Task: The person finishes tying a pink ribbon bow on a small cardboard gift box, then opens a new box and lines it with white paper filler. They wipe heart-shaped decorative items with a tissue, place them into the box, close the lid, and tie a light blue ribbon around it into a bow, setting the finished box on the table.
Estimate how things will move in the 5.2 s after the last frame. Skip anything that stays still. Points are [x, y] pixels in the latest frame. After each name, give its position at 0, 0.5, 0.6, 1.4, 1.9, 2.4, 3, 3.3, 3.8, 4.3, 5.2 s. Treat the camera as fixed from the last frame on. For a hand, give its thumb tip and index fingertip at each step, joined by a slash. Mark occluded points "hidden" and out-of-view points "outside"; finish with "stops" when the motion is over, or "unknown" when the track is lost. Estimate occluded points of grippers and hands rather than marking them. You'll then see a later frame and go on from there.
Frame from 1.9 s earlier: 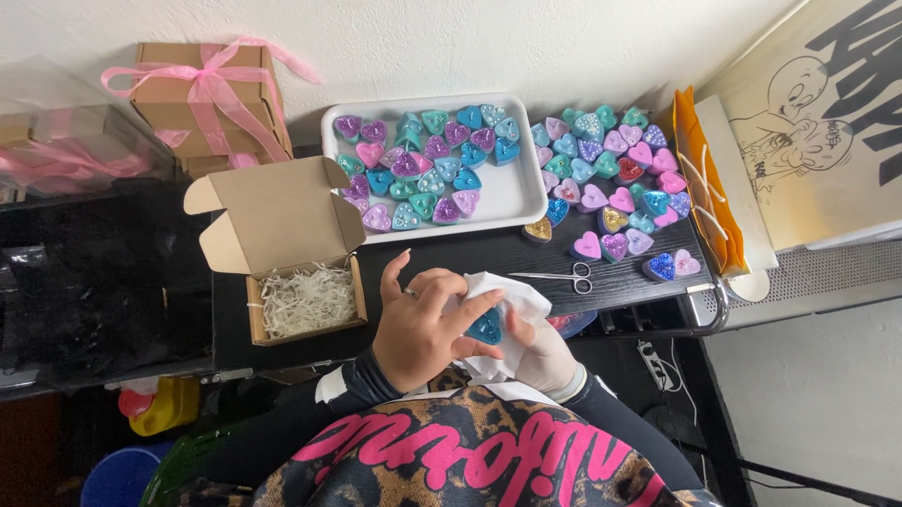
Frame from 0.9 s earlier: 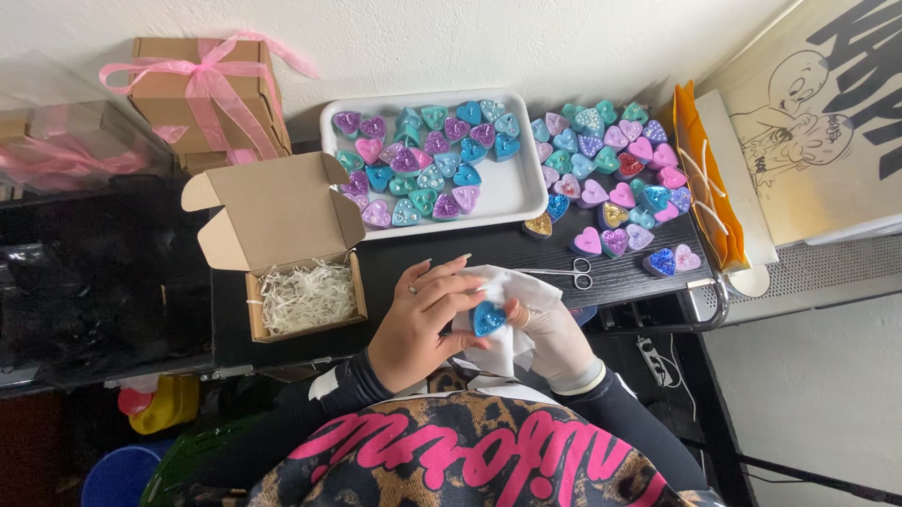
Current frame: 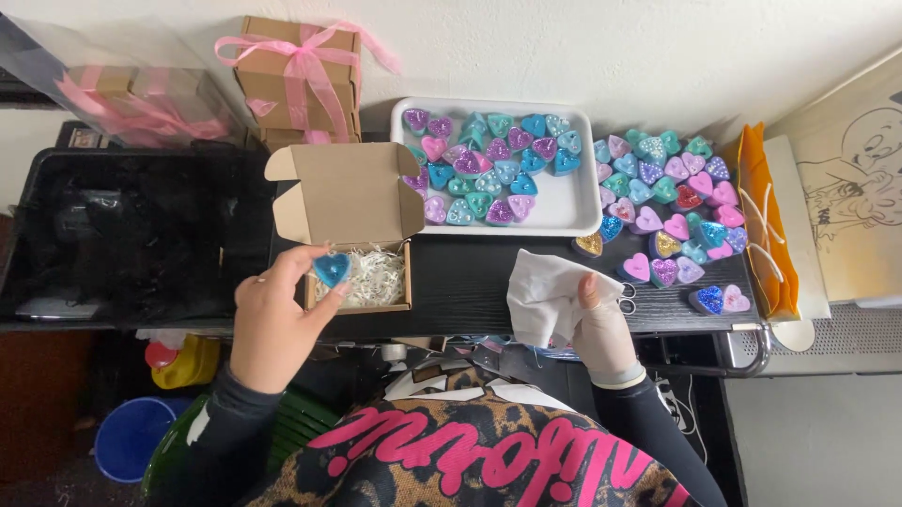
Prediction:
pale blue heart: [569, 142] [569, 142] [569, 142] [569, 142] [569, 142] [569, 142] [569, 142] [569, 142] hidden hidden [591, 248]
left hand: [348, 292]/[330, 255] [342, 291]/[325, 259] [345, 293]/[327, 261] [334, 293]/[314, 255] [383, 264]/[377, 258] [402, 248]/[399, 244] [400, 260]/[395, 259] [400, 248]/[390, 248] [577, 157]/[578, 157] [581, 136]/[578, 139] [589, 236]/[588, 235]
right hand: [596, 277]/[553, 268] [605, 276]/[560, 264] [606, 276]/[561, 264] [609, 272]/[567, 261] [605, 269]/[566, 259] [598, 270]/[570, 259] [597, 270]/[571, 259] [602, 271]/[572, 259] [605, 274]/[573, 260] [611, 277]/[578, 266] [618, 267]/[569, 246]

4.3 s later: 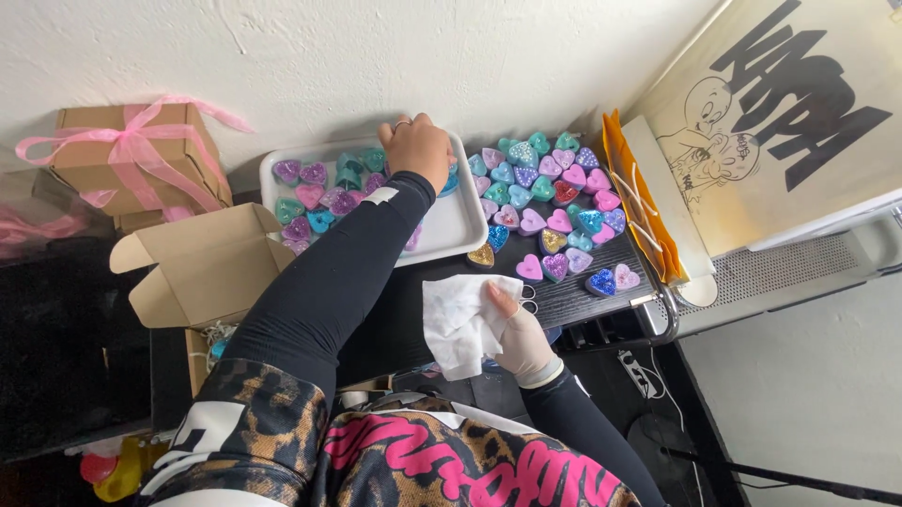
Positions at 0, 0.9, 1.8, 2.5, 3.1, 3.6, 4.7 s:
pale blue heart: hidden [442, 272] [402, 339] [363, 340] [389, 353] [374, 348] [391, 337]
white tissue: [461, 320] [432, 322] [374, 348] [395, 353] [385, 391] [385, 401] [383, 369]
left hand: [446, 156]/[445, 160] [440, 260]/[437, 260] [403, 361]/[393, 313] [360, 365]/[367, 309] [387, 382]/[386, 326] [394, 369]/[369, 326] [365, 359]/[394, 325]
right hand: [495, 286]/[467, 281] [484, 279]/[444, 268] [437, 346]/[414, 308] [477, 354]/[449, 319] [451, 360]/[422, 330] [445, 368]/[416, 352] [413, 363]/[400, 335]

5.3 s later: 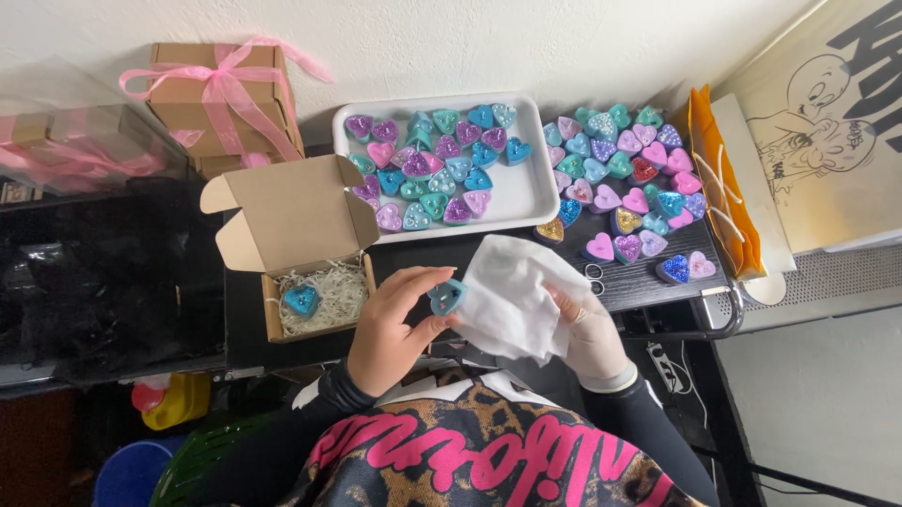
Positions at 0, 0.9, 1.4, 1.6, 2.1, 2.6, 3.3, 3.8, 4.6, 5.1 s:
small cardboard box with hinged lid: [310, 268] [310, 268] [310, 268] [310, 268] [315, 271] [425, 265] [458, 265] stops
deep blue glitter heart: [300, 299] [300, 299] [300, 299] [300, 299] [300, 299] [402, 294] [438, 290] stops
pale blue heart: [447, 296] [439, 312] [452, 345] [451, 343] [450, 328] [466, 324] [476, 290] stops
white tissue: [513, 297] [512, 221] stops
left hand: [458, 320]/[447, 272] [442, 332]/[418, 255] [451, 359]/[419, 250] [427, 359]/[399, 266] [322, 348]/[278, 273] [415, 337]/[395, 257] [441, 334]/[429, 258] stops
right hand: [561, 297]/[526, 266] [591, 213]/[589, 163] [465, 371]/[435, 331] [459, 376]/[430, 328] [457, 361]/[436, 313] [468, 354]/[454, 303] [477, 318]/[460, 274] [482, 315]/[458, 267] [472, 312]/[458, 283] [456, 314]/[431, 278]

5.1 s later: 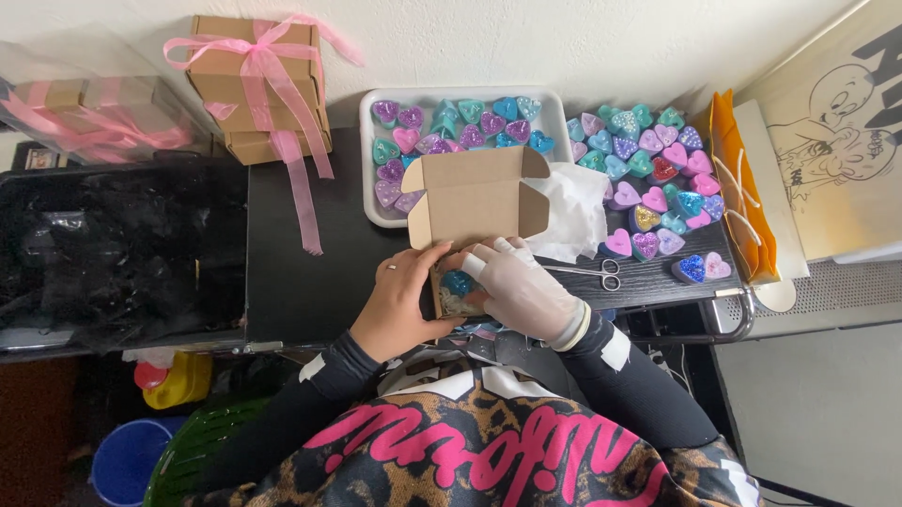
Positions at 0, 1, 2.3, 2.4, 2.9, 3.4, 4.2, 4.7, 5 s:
small cardboard box with hinged lid: [476, 251] [481, 252] [479, 256] [480, 257] [480, 258] [481, 255] [479, 262] [478, 271] [480, 271]
left hand: [456, 323]/[447, 243] [458, 318]/[433, 236] [459, 314]/[401, 219] [460, 314]/[401, 219] [462, 316]/[404, 220] [461, 316]/[405, 220] [452, 308]/[436, 235] [451, 306]/[443, 248] [451, 305]/[448, 249]
right hand: [473, 303]/[450, 266] [509, 281]/[513, 254] [541, 282]/[560, 228] [521, 302]/[548, 235] [525, 296]/[534, 255] [504, 317]/[498, 255] [545, 284]/[538, 217] [505, 338]/[538, 231] [505, 342]/[539, 223]

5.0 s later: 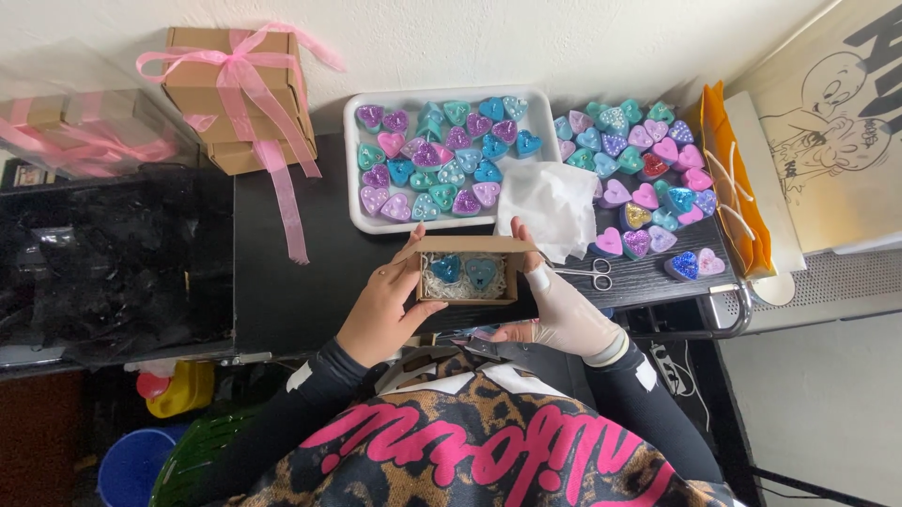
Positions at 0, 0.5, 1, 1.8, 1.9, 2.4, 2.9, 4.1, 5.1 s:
small cardboard box with hinged lid: [468, 272] [469, 273] [469, 285] [463, 291] [459, 290] [458, 291] [444, 300] [453, 299] [452, 303]
deep blue glitter heart: [445, 268] [447, 270] [444, 285] [437, 290] [438, 299] hidden hidden hidden hidden
pale blue heart: [481, 272] [482, 273] [482, 288] [477, 294] [479, 301] hidden hidden hidden hidden
left hand: [441, 307]/[435, 251] [442, 312]/[436, 246] [442, 326]/[442, 273] [436, 330]/[421, 260] [432, 326]/[416, 260] [436, 350]/[424, 275] [428, 330]/[388, 247] [436, 329]/[401, 273] [432, 328]/[410, 299]
right hand: [495, 343]/[525, 223] [495, 311]/[533, 248] [499, 326]/[522, 241] [486, 335]/[520, 240] [487, 332]/[508, 247] [479, 332]/[494, 282] [535, 313]/[497, 255] [510, 303]/[487, 274] [490, 354]/[486, 290]

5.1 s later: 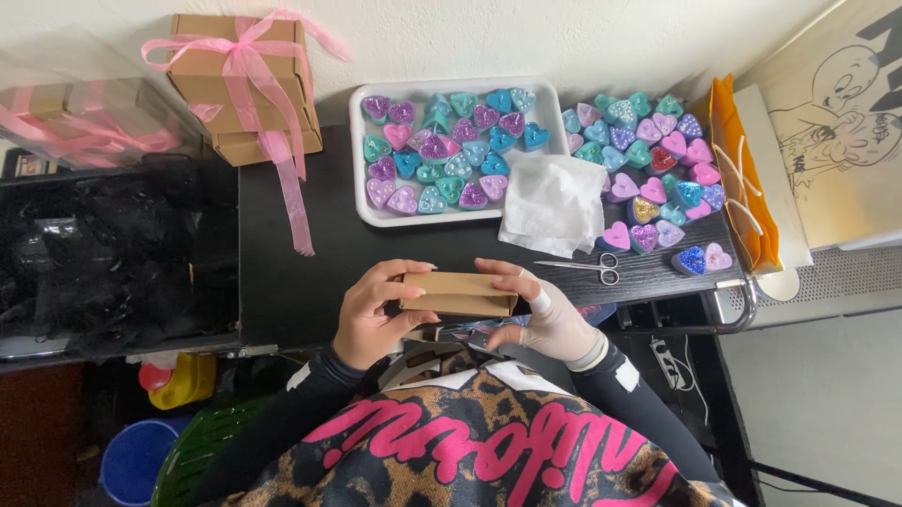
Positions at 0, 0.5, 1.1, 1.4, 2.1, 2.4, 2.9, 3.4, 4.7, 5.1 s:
small cardboard box with hinged lid: [458, 294] [456, 292] [463, 295] [475, 289] [474, 271] [476, 267] [481, 264] stops
light blue ribbon: hidden hidden hidden hidden hidden hidden hidden hidden [580, 342] [639, 327]
left hand: [437, 319]/[416, 290] [439, 313]/[412, 305] [439, 340]/[433, 341] [462, 344]/[425, 254] [452, 317]/[451, 231] [455, 308]/[456, 232] [460, 310]/[459, 235] [460, 308]/[449, 224] [516, 310]/[540, 343] [425, 342]/[414, 346]
right hand: [496, 346]/[493, 281] [484, 321]/[489, 295] [489, 324]/[487, 246] [503, 333]/[501, 263] [569, 328]/[571, 325] [565, 314]/[569, 307] [570, 310]/[571, 310] [637, 303]/[640, 290] [625, 375]/[623, 366] [853, 347]/[869, 349]

